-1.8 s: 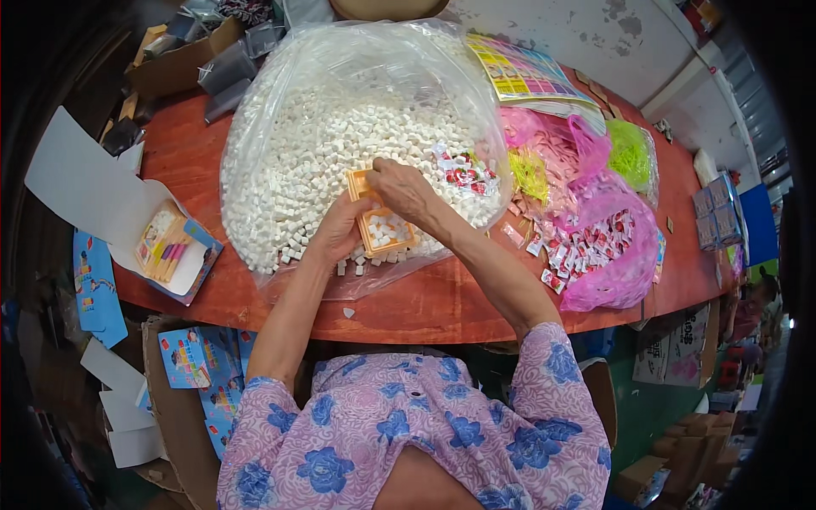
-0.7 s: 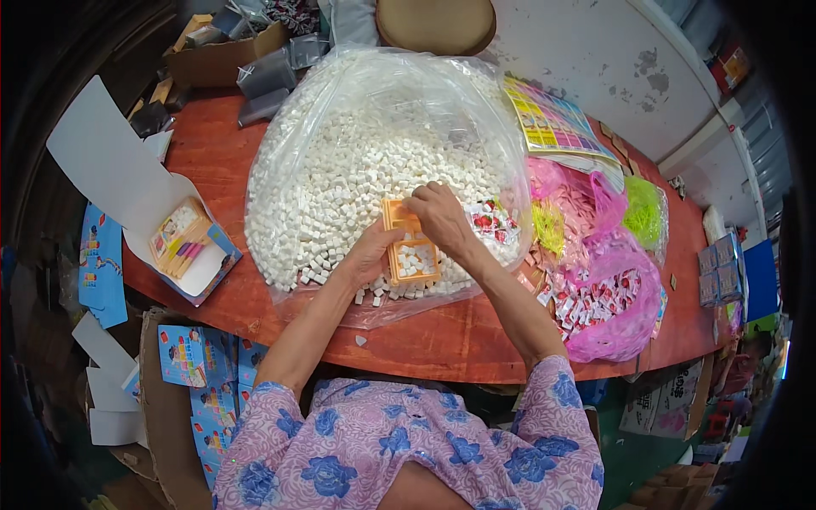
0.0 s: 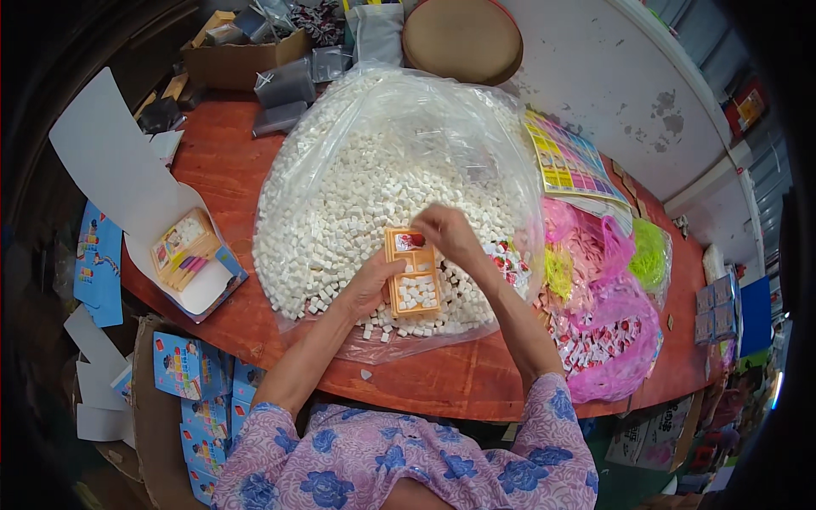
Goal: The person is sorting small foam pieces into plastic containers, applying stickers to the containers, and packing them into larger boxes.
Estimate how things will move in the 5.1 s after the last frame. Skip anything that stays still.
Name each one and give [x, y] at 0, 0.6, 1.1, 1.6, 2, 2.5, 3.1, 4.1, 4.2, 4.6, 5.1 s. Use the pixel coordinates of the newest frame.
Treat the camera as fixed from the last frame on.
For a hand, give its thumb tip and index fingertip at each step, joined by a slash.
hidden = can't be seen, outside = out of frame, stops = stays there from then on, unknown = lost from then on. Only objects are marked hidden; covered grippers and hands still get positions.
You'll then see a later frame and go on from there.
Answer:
orange compartment tray filled with white pieces: [412, 272] [393, 267] [402, 269] [411, 290] [412, 299] [414, 295] [403, 264] [405, 260] [405, 264] stops
small strawberry sachet: [408, 241] [385, 236] [395, 236] [413, 256] [413, 262] [411, 260] [397, 229] [402, 236] [402, 240] [393, 245] [392, 242]
clear plastic tray lid: hidden hidden [415, 270] [414, 291] [412, 294] [413, 290] [404, 263] [405, 259] [405, 263] stops
left hand: [411, 267]/[417, 247] [389, 260]/[396, 243] [370, 237]/[407, 234] [376, 242]/[422, 255] [403, 270]/[420, 263] [402, 264]/[421, 262] [400, 256]/[401, 234] [398, 263]/[389, 242] [398, 266]/[384, 242] [385, 276]/[367, 243] [388, 278]/[368, 244]
right hand: [418, 232]/[418, 226] [458, 210]/[451, 206] [440, 245]/[440, 249] [428, 240]/[429, 250] [421, 227]/[420, 229] [418, 224]/[420, 224] [422, 251]/[427, 232] [556, 188]/[557, 186] [555, 190]/[557, 189] [547, 190]/[547, 187] [546, 194]/[545, 181]

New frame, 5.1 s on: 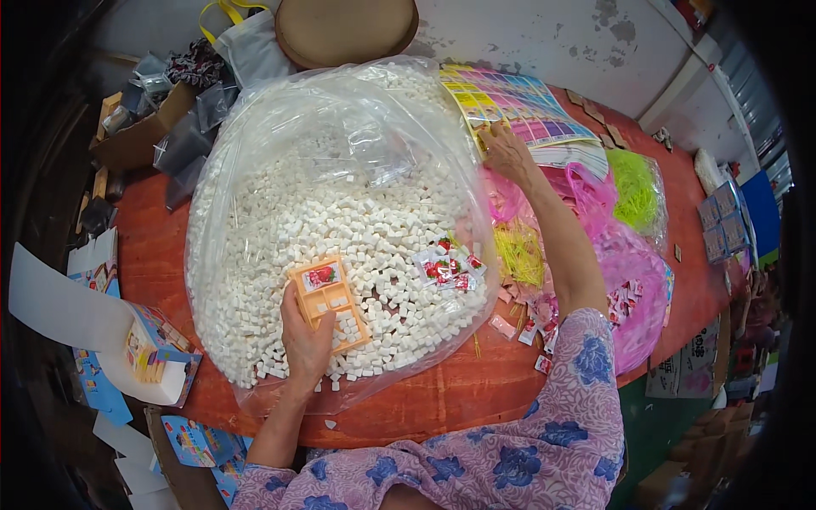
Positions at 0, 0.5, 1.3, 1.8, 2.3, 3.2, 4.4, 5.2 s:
multicolored sticker sheet: [513, 107] [516, 104] [485, 267] [484, 247] [488, 248] outside outside [391, 459]
left hand: [328, 316]/[297, 287] [324, 319]/[296, 287] [418, 246]/[425, 233] [403, 233]/[391, 200] [390, 236]/[394, 210] [264, 447]/[252, 411] [273, 476]/[268, 470] [375, 393]/[374, 385]
right hand: [491, 154]/[486, 139] [487, 132]/[491, 127] [446, 328]/[443, 303] [548, 220]/[558, 204] [562, 222]/[571, 191] [596, 412]/[617, 359] [527, 455]/[530, 447] [501, 365]/[512, 357]

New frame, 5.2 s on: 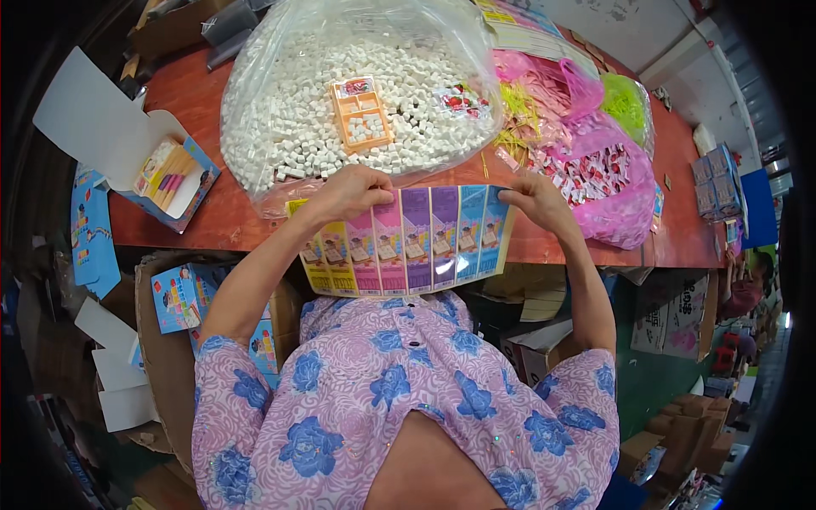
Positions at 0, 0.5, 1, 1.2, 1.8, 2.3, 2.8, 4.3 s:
orange compartment tray filled with white pieces: [361, 113] [361, 113] [361, 113] [361, 113] [361, 113] [361, 118] [379, 114] [381, 175]
small strawberry sachet: [354, 88] [354, 88] [354, 88] [354, 88] [354, 88] [351, 93] [370, 86] [370, 147]
clear plastic tray lid: [361, 112] [361, 112] [361, 112] [361, 112] [361, 112] [361, 117] [378, 113] [380, 174]
yellow label sticker: [310, 249] [329, 246] [337, 252] [333, 255] [329, 265] [331, 249] [344, 250] [347, 298]
left hand: [390, 202]/[388, 201] [326, 209]/[328, 211] [333, 193]/[344, 199] [321, 194]/[337, 194] [322, 203]/[330, 207] [361, 112]/[356, 122] [378, 116]/[377, 109] [381, 175]/[383, 160]
right hand: [507, 198]/[517, 197] [498, 196]/[505, 202] [341, 204]/[331, 183] [337, 214]/[325, 194] [351, 243]/[342, 236] [353, 222]/[350, 210] [367, 219]/[359, 212] [393, 310]/[385, 302]

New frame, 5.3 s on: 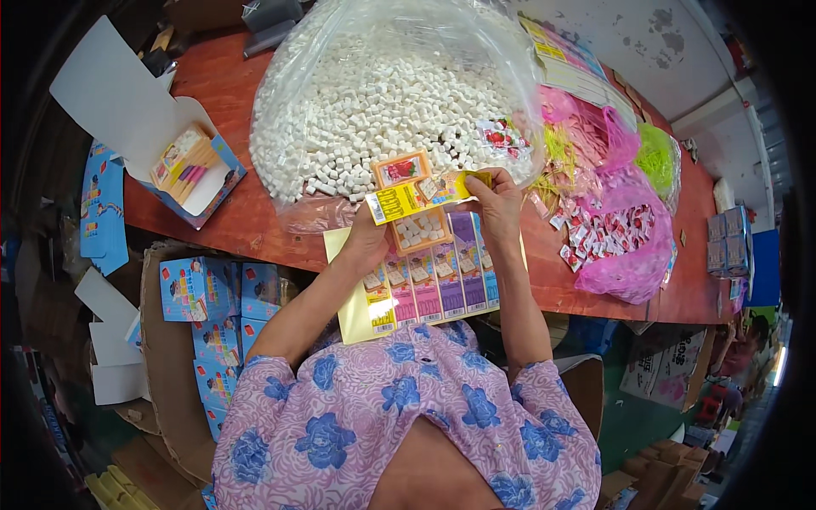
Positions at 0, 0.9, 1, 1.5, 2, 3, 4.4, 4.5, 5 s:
orange compartment tray filled with white pieces: [413, 205] [413, 208] [414, 208] [415, 208] [418, 206] [439, 205] [259, 101] [245, 105] [225, 135]
small strawberry sachet: [402, 171] [404, 173] [405, 174] [406, 174] [409, 172] [458, 174] hidden hidden hidden
clear plastic tray lid: [413, 205] [413, 208] [414, 208] [415, 208] [418, 206] [439, 205] [259, 101] [245, 105] [225, 135]
yellow label sticker: [423, 194] [420, 196] [419, 198] [415, 200] [418, 200] [431, 192] [244, 83] [231, 87] [216, 128]
left hand: [399, 195]/[412, 186] [399, 204]/[410, 191] [399, 205]/[410, 192] [403, 202]/[414, 193] [405, 202]/[414, 191] [393, 193]/[389, 183] [253, 94]/[265, 90] [233, 98]/[243, 95] [219, 129]/[207, 140]
right hand: [473, 178]/[477, 175] [468, 183]/[471, 179] [467, 183]/[471, 179] [462, 186]/[468, 183] [454, 196]/[475, 176] [452, 208]/[442, 203] [414, 209]/[408, 190] [423, 213]/[415, 199] [437, 220]/[433, 211]

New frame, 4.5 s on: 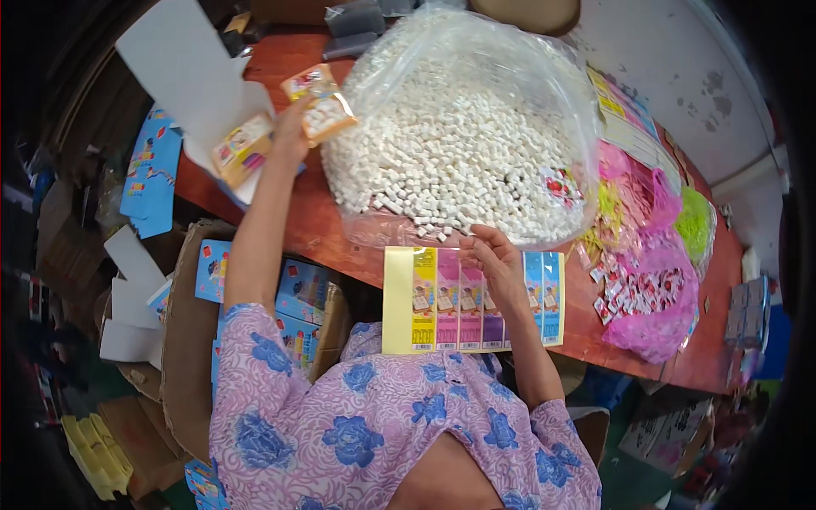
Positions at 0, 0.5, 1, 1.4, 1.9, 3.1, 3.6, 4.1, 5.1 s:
orange compartment tray filled with white pieces: [321, 105] [292, 130] [285, 132] stops
clear plastic tray lid: [321, 105] [292, 130] [285, 132] stops
multicolored sticker sheet: [472, 300] [472, 300] [472, 300] [472, 300] [472, 289] [475, 290] [482, 289] [419, 242] hidden
yellow label sticker: [310, 84] [284, 121] [283, 129] stops
left hand: [312, 95]/[320, 94] [288, 122]/[273, 130] [414, 162]/[417, 153] [340, 124]/[338, 116] [319, 133]/[313, 121] [418, 280]/[423, 259] [423, 310]/[430, 288] [323, 64]/[326, 64] [303, 24]/[299, 23]
right hand: [480, 243]/[474, 229] [491, 253]/[488, 244] [485, 204]/[486, 196] [477, 222]/[474, 215] [464, 271]/[466, 245] [447, 183]/[442, 171] [343, 88]/[339, 74] [367, 121]/[359, 113] [349, 120]/[350, 113]

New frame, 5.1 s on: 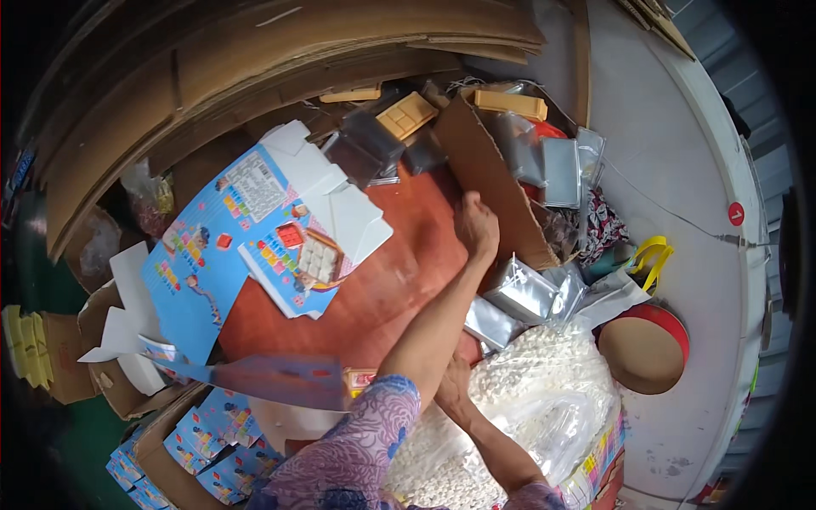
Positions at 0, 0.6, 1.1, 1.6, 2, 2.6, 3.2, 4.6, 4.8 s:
empty orange compartment tray: [407, 116] [415, 108] [439, 155] [513, 297] [486, 347] stops
stack of clear plastic lids: [423, 150] [423, 150] [457, 209] [478, 243] stops
stack of clear plastic lids: [371, 138] [371, 138] [396, 160] [428, 189] stops
stack of clear plastic lids: hidden hidden [387, 97] [387, 97] [387, 97] [387, 97] [388, 94] [399, 102] [410, 130]
left hand: [476, 206]/[472, 197] [412, 129]/[393, 98] [432, 177]/[422, 170] [504, 309]/[497, 289] [425, 125]/[417, 116] [353, 107]/[355, 94] [368, 108]/[346, 98] [374, 127]/[362, 98] [376, 155]/[379, 129]
right hand: [426, 372]/[431, 360] [406, 356]/[411, 333] [404, 349]/[410, 326] [405, 349]/[409, 325] [402, 351]/[408, 329] [401, 360]/[406, 337] stops

